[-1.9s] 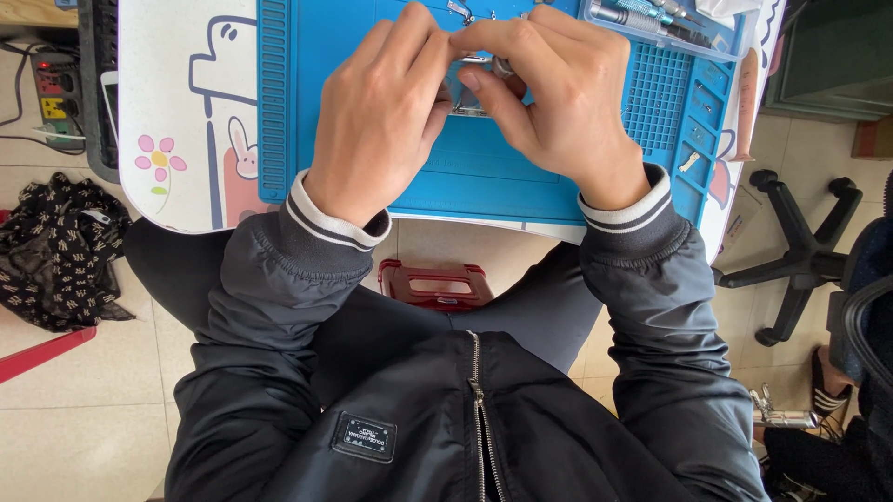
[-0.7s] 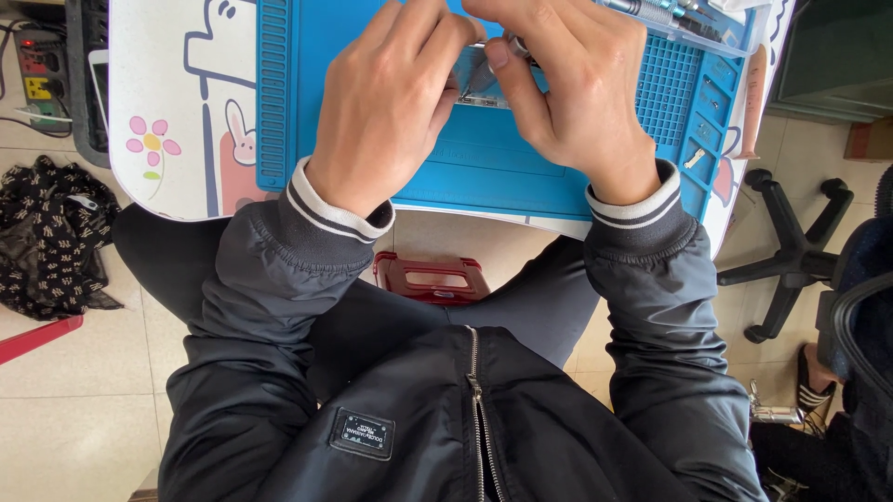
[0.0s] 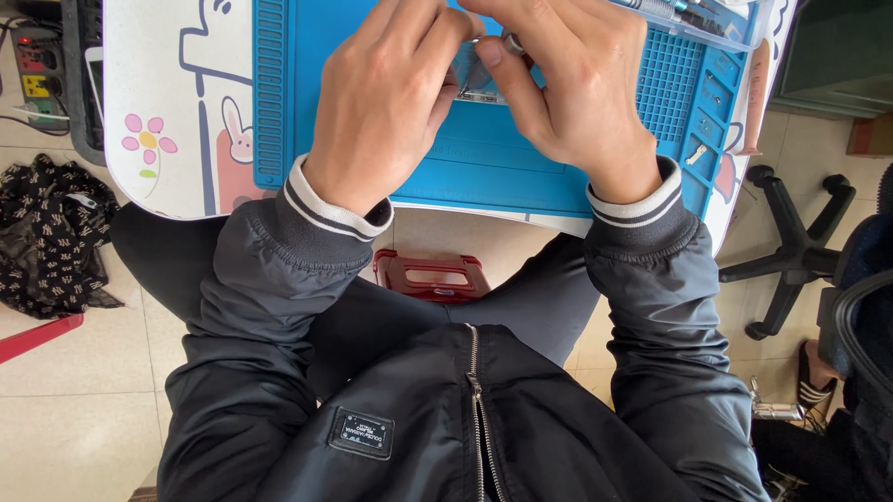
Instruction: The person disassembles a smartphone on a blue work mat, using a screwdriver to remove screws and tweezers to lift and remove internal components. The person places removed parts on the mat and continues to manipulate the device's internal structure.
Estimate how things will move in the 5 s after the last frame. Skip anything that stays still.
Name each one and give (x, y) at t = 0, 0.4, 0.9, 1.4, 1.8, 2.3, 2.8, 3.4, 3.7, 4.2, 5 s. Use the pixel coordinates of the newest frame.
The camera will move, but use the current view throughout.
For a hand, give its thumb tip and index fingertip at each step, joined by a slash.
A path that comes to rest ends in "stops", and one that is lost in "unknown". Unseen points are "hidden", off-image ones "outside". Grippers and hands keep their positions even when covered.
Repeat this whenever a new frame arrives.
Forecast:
left hand: (430, 59)/(457, 47) (429, 59)/(456, 46) (430, 54)/(460, 43) (432, 57)/(461, 44) (435, 60)/(461, 39) (441, 62)/(460, 38) (444, 61)/(460, 34) (437, 56)/(464, 34) (436, 55)/(465, 34) (445, 58)/(466, 31) (450, 61)/(470, 24)
right hand: (488, 32)/outside (493, 29)/outside (498, 31)/outside (500, 35)/(484, 6) (499, 39)/(481, 9) (498, 38)/(474, 3) (505, 36)/(487, 11) (510, 32)/(502, 15) (506, 35)/(511, 33) (508, 35)/(519, 41) (508, 39)/(517, 40)

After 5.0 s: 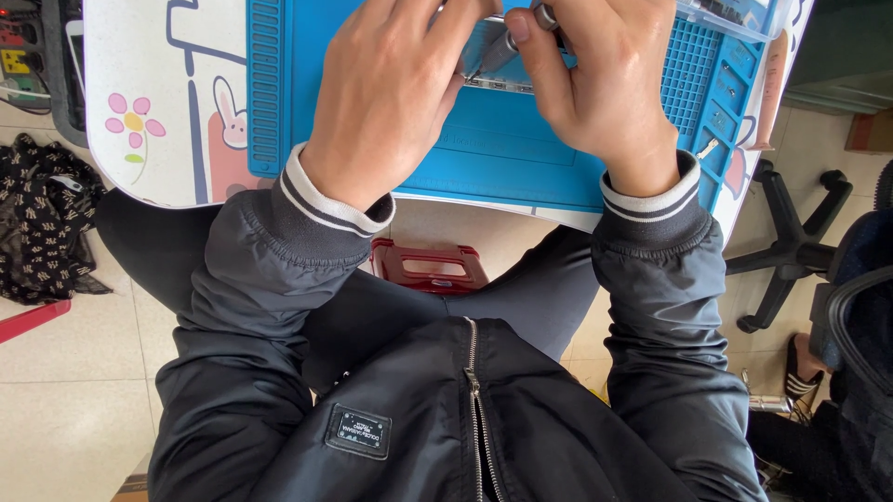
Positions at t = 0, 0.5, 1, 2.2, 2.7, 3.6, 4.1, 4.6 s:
silver precision screwdriver: (526, 29) (523, 31) (525, 26) (501, 21) (499, 30) (501, 33) (504, 28) (555, 55)
left hand: (458, 44)/(483, 4) (457, 42)/(482, 6) (448, 44)/(476, 7) (438, 51)/(469, 19) (446, 57)/(467, 11) (444, 56)/(470, 6) (446, 60)/(470, 7) (442, 44)/(472, 19)
right hand: (524, 22)/(533, 23) (521, 21)/(537, 29) (499, 28)/outside (490, 16)/(482, 14) (491, 14)/(480, 11) (469, 17)/(455, 8) (482, 16)/(468, 8) (599, 35)/(570, 35)

